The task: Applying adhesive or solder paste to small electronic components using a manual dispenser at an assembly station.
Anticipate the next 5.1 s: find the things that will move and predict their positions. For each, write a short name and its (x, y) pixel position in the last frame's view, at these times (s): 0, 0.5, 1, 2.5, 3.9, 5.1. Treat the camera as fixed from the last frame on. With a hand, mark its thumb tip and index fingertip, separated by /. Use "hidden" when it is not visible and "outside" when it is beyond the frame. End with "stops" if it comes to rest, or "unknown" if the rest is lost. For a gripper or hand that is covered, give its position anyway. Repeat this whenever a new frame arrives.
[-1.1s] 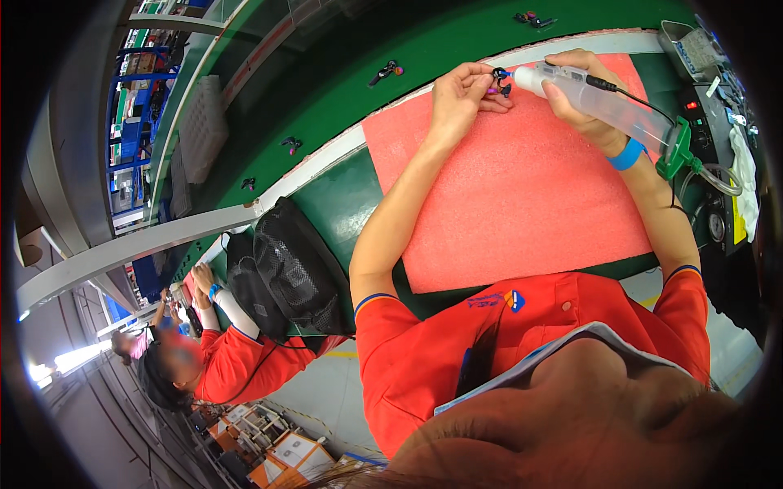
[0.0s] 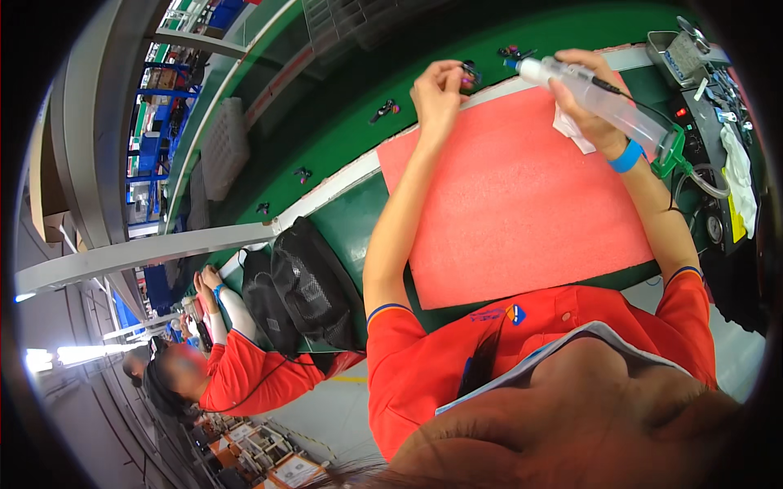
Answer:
clear dispenser syringe with blue tip and green cap: (606, 105) (653, 82) (623, 92) (588, 114) (596, 120) (602, 113)
small black and pink electronic component: (469, 76) (454, 70) stops
small black and pink electronic component: (514, 54) (518, 68) (522, 82) (505, 86) (492, 104) (486, 86)
left hand: (461, 73)/(465, 70) (517, 65)/(517, 60) (493, 95)/(491, 95) (495, 98)/(496, 96) (492, 97)/(500, 95) (482, 81)/(487, 77)
right hand: (557, 79)/(562, 55) (607, 36)/(616, 12) (568, 63)/(571, 36) (534, 100)/(537, 80) (544, 102)/(548, 77) (549, 89)/(554, 63)

